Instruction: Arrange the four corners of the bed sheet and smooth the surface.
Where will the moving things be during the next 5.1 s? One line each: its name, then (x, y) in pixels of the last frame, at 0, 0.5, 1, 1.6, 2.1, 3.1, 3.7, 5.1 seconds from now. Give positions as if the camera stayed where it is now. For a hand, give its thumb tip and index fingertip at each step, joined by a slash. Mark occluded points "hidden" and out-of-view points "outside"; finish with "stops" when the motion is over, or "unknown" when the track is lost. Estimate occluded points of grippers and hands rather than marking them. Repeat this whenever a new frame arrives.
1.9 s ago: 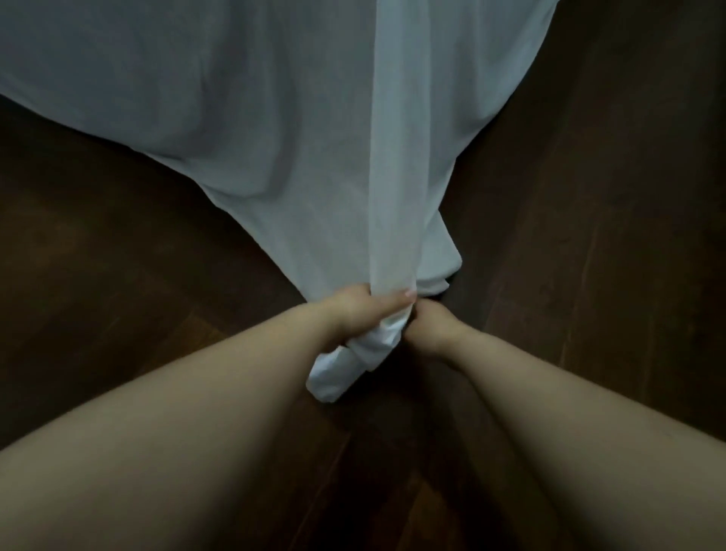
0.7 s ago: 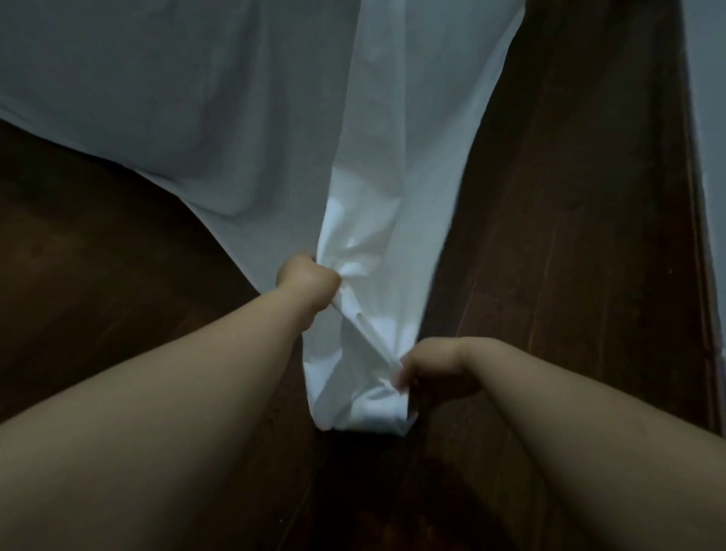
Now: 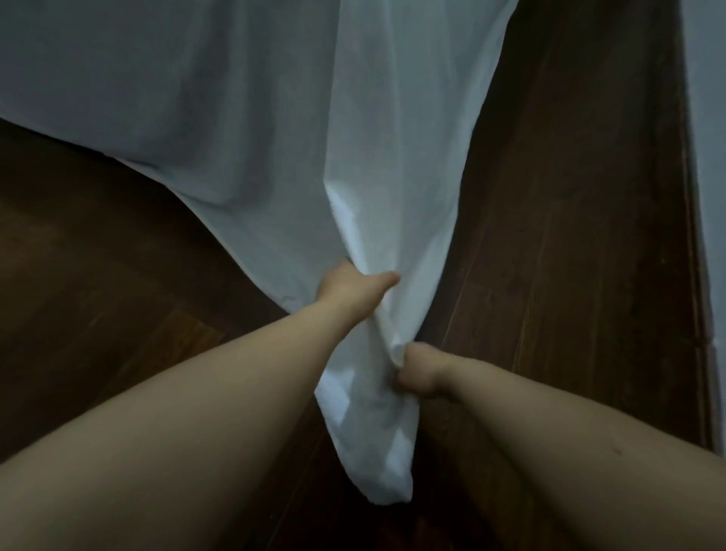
white bed sheet: (306, 148) (304, 143) (285, 148) (304, 187) (302, 185) (306, 171) (291, 154) (299, 159)
left hand: (403, 271)/(377, 266) (326, 276)/(321, 261) (303, 262)/(296, 251) (306, 337)/(297, 326) (379, 298)/(388, 294) (337, 256)/(330, 239) (382, 276)/(379, 269) (368, 324)/(361, 323)
right hand: (395, 379)/(393, 371) (462, 354)/(463, 363) (475, 296)/(469, 287) (389, 446)/(405, 428) (347, 405)/(364, 377) (502, 274)/(501, 275) (351, 348)/(360, 314) (357, 308)/(348, 300)

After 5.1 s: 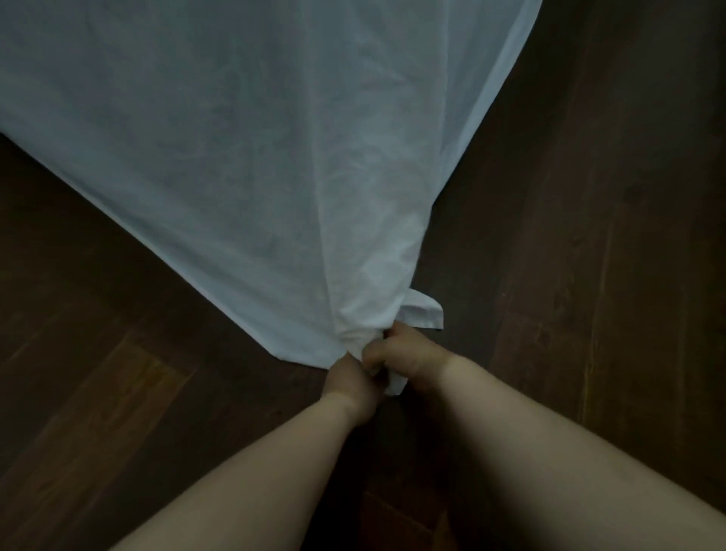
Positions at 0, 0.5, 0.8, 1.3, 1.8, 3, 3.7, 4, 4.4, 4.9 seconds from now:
white bed sheet: (289, 142) (291, 128) (292, 129) (293, 131) (288, 96) outside outside outside outside (74, 25)
left hand: (381, 371)/(370, 365) (375, 323)/(364, 316) unknown

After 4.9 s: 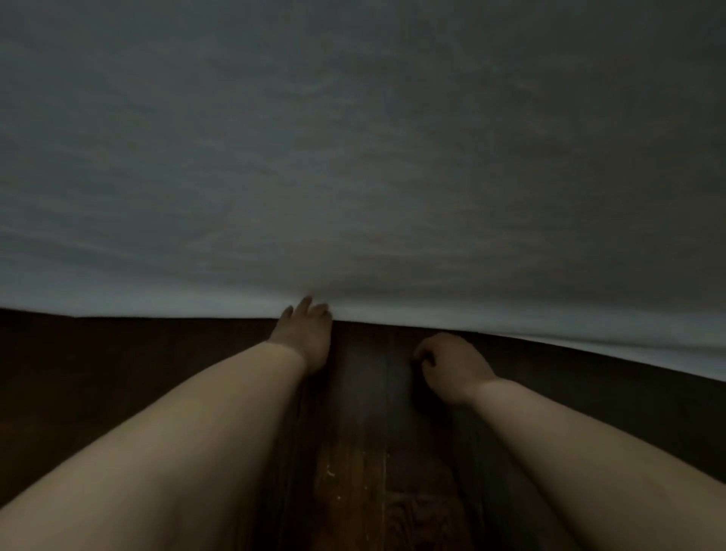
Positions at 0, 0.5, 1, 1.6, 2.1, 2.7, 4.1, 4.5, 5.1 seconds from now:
white bed sheet: (363, 165) (381, 168) (339, 179) (343, 174) (248, 135) (248, 135) outside outside outside
left hand: (324, 341)/(328, 305) (313, 295)/(315, 289) (312, 281)/(300, 271) (313, 320)/(311, 310) (135, 388)/(134, 365) outside outside outside outside
right hand: (424, 357)/(413, 357) (427, 354)/(416, 349) (382, 350)/(379, 309) (418, 362)/(429, 366) (244, 346)/(236, 351) outside outside outside (14, 298)/(59, 284)

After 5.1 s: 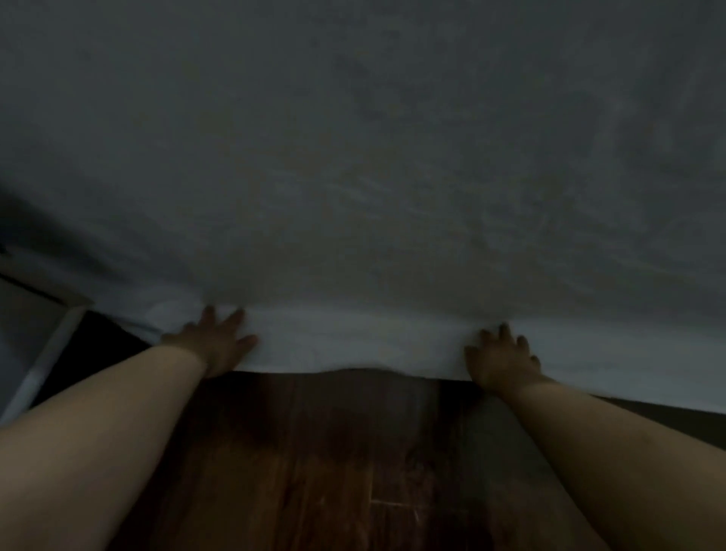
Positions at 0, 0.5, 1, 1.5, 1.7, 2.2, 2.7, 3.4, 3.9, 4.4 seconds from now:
white bed sheet: (374, 187) (417, 183) (381, 176) (360, 180) (379, 180) outside outside outside outside outside
left hand: (262, 335)/(240, 310) (251, 320)/(228, 292) (248, 341)/(215, 327) (215, 309)/(197, 304) (335, 329)/(319, 298) (576, 167)/(520, 160) outside outside outside outside
right hand: (473, 344)/(486, 327) (512, 352)/(521, 334) (417, 366)/(413, 340) (426, 338)/(429, 314) (459, 359)/(470, 322) outside/(655, 225) outside outside outside outside

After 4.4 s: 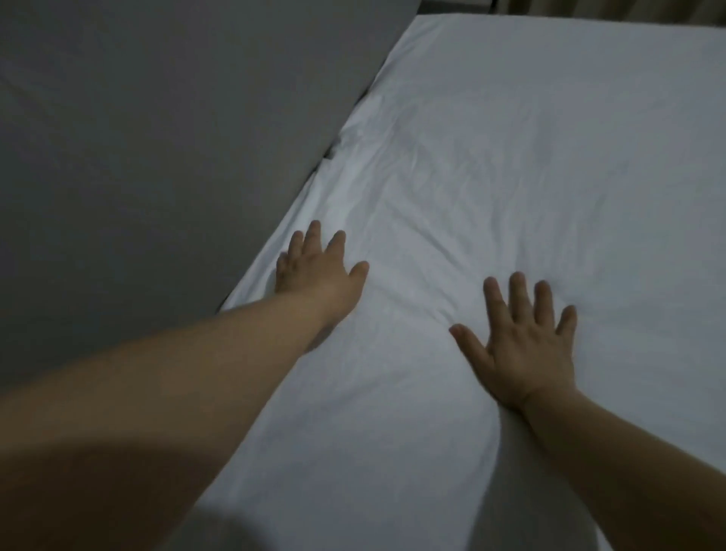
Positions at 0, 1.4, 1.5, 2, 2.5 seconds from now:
white bed sheet: (510, 261) outside outside outside hidden
left hand: (366, 256)/(341, 220) outside outside outside unknown
right hand: (461, 317)/(496, 271) outside outside outside unknown

